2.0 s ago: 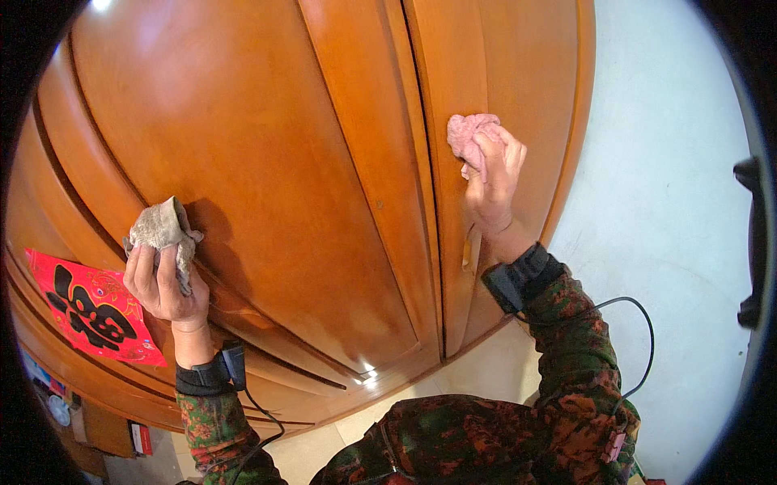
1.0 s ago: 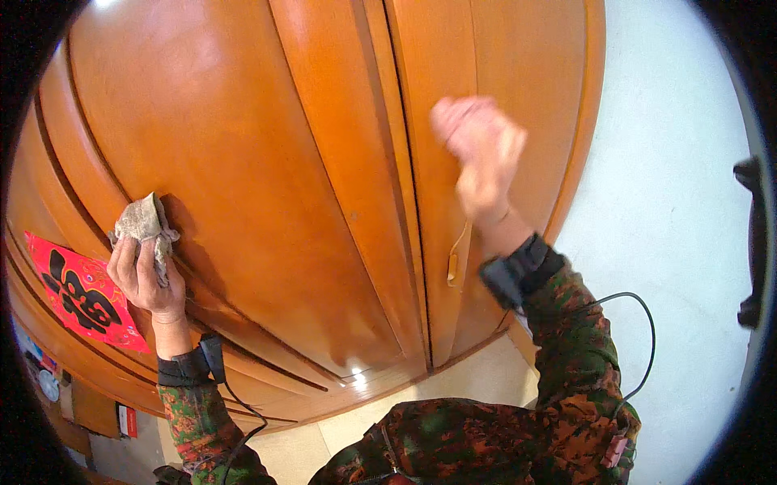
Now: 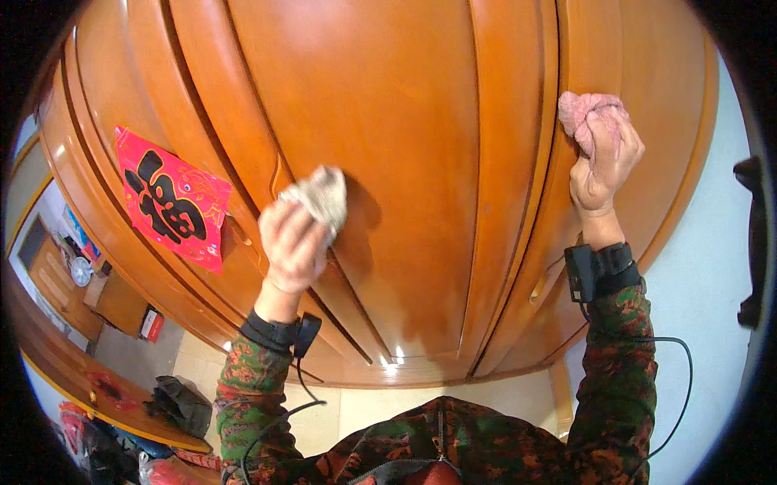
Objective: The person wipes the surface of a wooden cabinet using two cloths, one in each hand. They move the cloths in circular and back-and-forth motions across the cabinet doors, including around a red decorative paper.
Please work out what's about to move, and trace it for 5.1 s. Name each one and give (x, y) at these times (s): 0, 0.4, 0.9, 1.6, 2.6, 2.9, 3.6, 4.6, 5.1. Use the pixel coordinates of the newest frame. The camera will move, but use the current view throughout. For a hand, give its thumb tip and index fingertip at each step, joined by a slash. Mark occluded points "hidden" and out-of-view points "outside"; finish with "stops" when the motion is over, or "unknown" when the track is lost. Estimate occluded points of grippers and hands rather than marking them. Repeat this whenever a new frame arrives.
dirty beige cloth: (316, 204) (371, 238) (304, 149) (389, 287) (408, 217) (408, 153) (486, 141) (473, 325) (457, 314)
left hand: (323, 231)/(325, 222) (371, 257)/(384, 255) (316, 187)/(318, 161) (385, 308)/(395, 298) (400, 250)/(410, 238) (418, 192)/(431, 166) (460, 158)/(476, 133) (470, 343)/(482, 331) (446, 330)/(453, 324)
right hand: (592, 138)/(585, 112) (586, 130)/(585, 112) (592, 122)/(592, 106) (595, 119)/(593, 105) (589, 118)/(593, 106) (597, 122)/(598, 109) (588, 122)/(583, 104) (604, 134)/(599, 110) (595, 122)/(595, 106)

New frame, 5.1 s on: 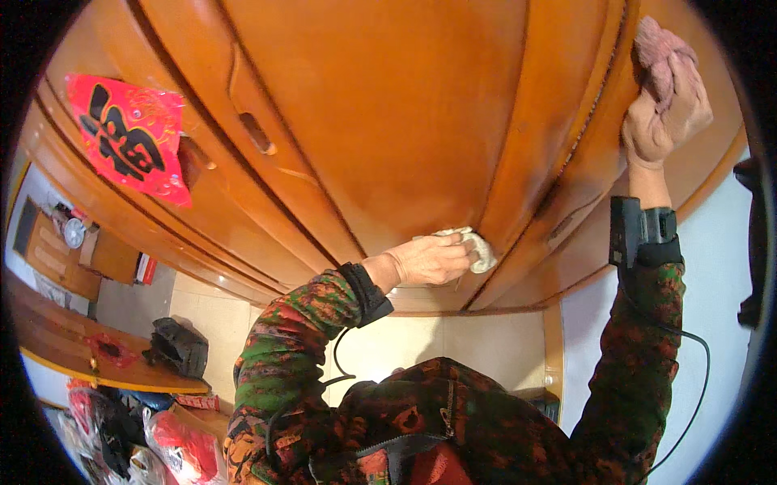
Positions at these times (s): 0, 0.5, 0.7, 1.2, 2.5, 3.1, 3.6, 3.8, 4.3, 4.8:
dirty beige cloth: (464, 249) (275, 57) (311, 89) (355, 248) (302, 58) (303, 57) (301, 56) (300, 56) (299, 53) (286, 64)
pink cloth: (663, 55) (667, 58) (667, 60) (673, 58) (482, 42) (438, 175) (616, 9) (595, 90) (504, 257) (495, 245)
left hand: (449, 266)/(458, 260) (289, 39)/(289, 5) (309, 136)/(317, 112) (353, 270)/(364, 261) (314, 83)/(314, 65) (313, 87)/(314, 62) (308, 82)/(309, 58) (302, 84)/(304, 60) (299, 83)/(298, 58) (289, 85)/(285, 67)
right hand: (657, 62)/(662, 44) (662, 60)/(670, 46) (657, 59)/(667, 43) (660, 59)/(665, 40) (478, 73)/(463, 55) (445, 193)/(427, 177) (625, 21)/outside (587, 110)/(595, 84) (501, 259)/(514, 240) (491, 256)/(489, 240)

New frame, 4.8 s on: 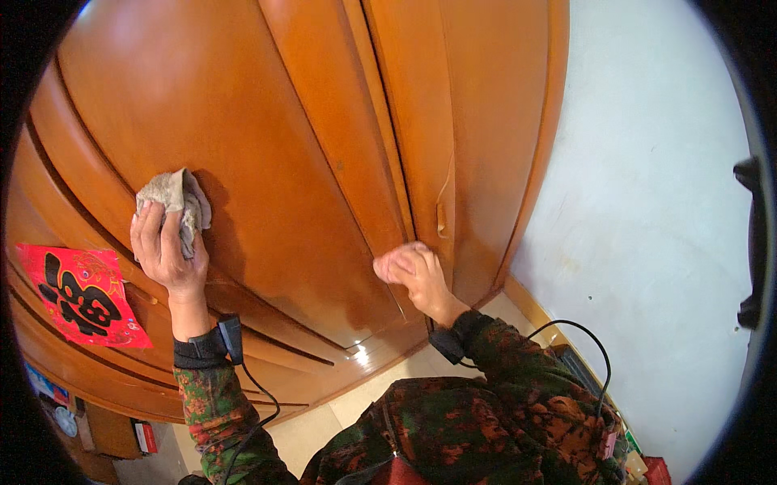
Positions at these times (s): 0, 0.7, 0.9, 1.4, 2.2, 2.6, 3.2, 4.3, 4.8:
dirty beige cloth: (175, 204) (295, 115) (293, 116) (292, 114) (284, 117) (278, 122) (269, 125) (261, 127) (274, 122)
pink cloth: (398, 262) (444, 147) (446, 164) (407, 156) (460, 211) (473, 89) (497, 60) (522, 188) (522, 201)
left hand: (183, 219)/(175, 206) (306, 139)/(318, 119) (306, 139)/(315, 119) (304, 140)/(313, 120) (294, 141)/(304, 120) (289, 146)/(296, 127) (283, 148)/(279, 130) (270, 149)/(271, 128) (278, 144)/(277, 123)
right hand: (401, 273)/(390, 261) (439, 153)/(436, 147) (435, 174)/(432, 167) (403, 187)/(386, 169) (455, 220)/(450, 210) (481, 116)/(471, 105) (505, 87)/(501, 73) (516, 191)/(518, 175) (522, 189)/(519, 188)

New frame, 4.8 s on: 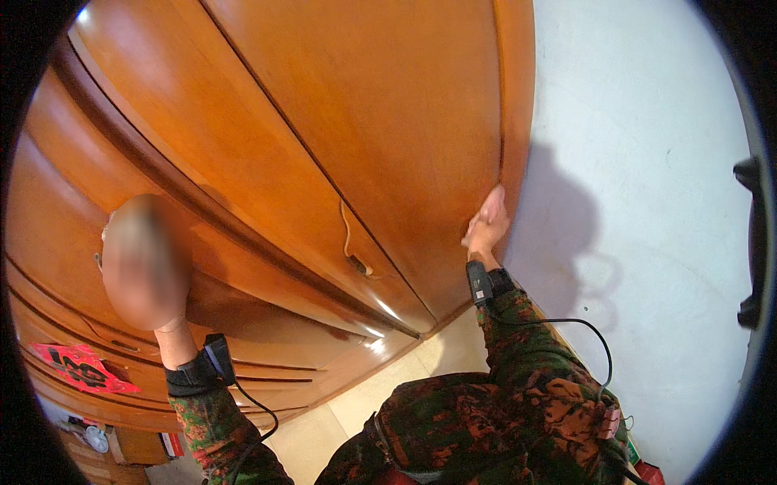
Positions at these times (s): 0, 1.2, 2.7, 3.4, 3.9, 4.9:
dirty beige cloth: (141, 233) (142, 236) (132, 231) (313, 326) (232, 310) (257, 298)
pink cloth: (490, 206) (479, 48) (127, 153) (342, 290) (267, 224) (348, 160)
left hand: (154, 247)/(140, 237) (162, 249)/(150, 241) (160, 259)/(145, 241) (331, 338)/(332, 325) (252, 330)/(248, 320) (274, 299)/(268, 302)
right hand: (489, 193)/(487, 190) (459, 62)/(456, 55) (158, 159)/(130, 160) (363, 312)/(339, 310) (289, 255)/(266, 253) (342, 173)/(338, 178)

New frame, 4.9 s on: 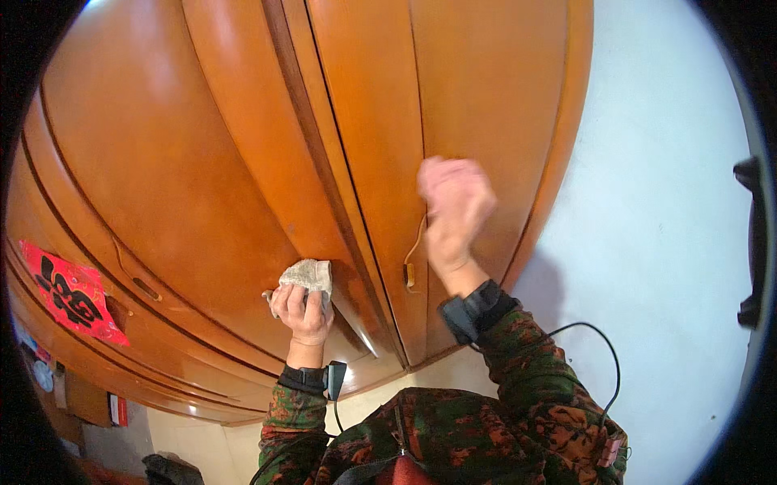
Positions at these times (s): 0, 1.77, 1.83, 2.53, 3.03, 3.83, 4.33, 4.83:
dirty beige cloth: (303, 284) (409, 195) (409, 180) (422, 196) (424, 196) (419, 204) stops
pink cloth: (453, 186) (480, 175) (480, 162) (517, 102) (526, 207) (546, 96) (522, 101) (548, 187)
left hand: (321, 290)/(314, 290) (424, 224)/(433, 213) (423, 207)/(429, 196) (433, 219)/(440, 210) (436, 215)/(442, 209) (428, 227)/(435, 223) (424, 229)/(432, 223) (424, 227)/(427, 223)
right hand: (448, 194)/(438, 196) (478, 187)/(474, 181) (468, 176)/(463, 166) (515, 114)/(511, 97) (518, 210)/(523, 201) (539, 99)/(546, 80) (517, 116)/(512, 102) (550, 189)/(547, 199)

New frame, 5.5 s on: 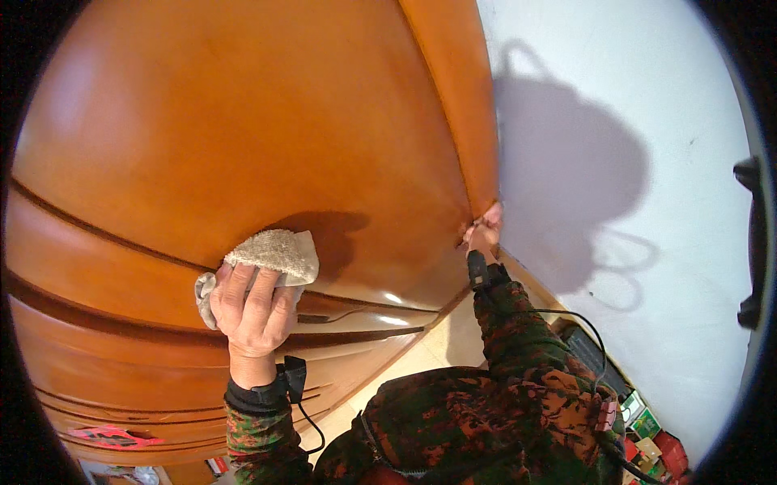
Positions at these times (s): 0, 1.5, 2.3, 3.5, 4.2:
dirty beige cloth: (262, 267) (249, 301) (222, 351) (191, 360) (163, 394)
pink cloth: (488, 221) (374, 206) (153, 241) (158, 197) (160, 186)
left hand: (284, 276)/(288, 276) (272, 309)/(273, 322) (243, 347)/(225, 348) (202, 368)/(200, 371) (173, 393)/(156, 393)
right hand: (484, 197)/(485, 195) (368, 237)/(359, 223) (173, 261)/(170, 262) (188, 204)/(149, 214) (190, 198)/(152, 200)

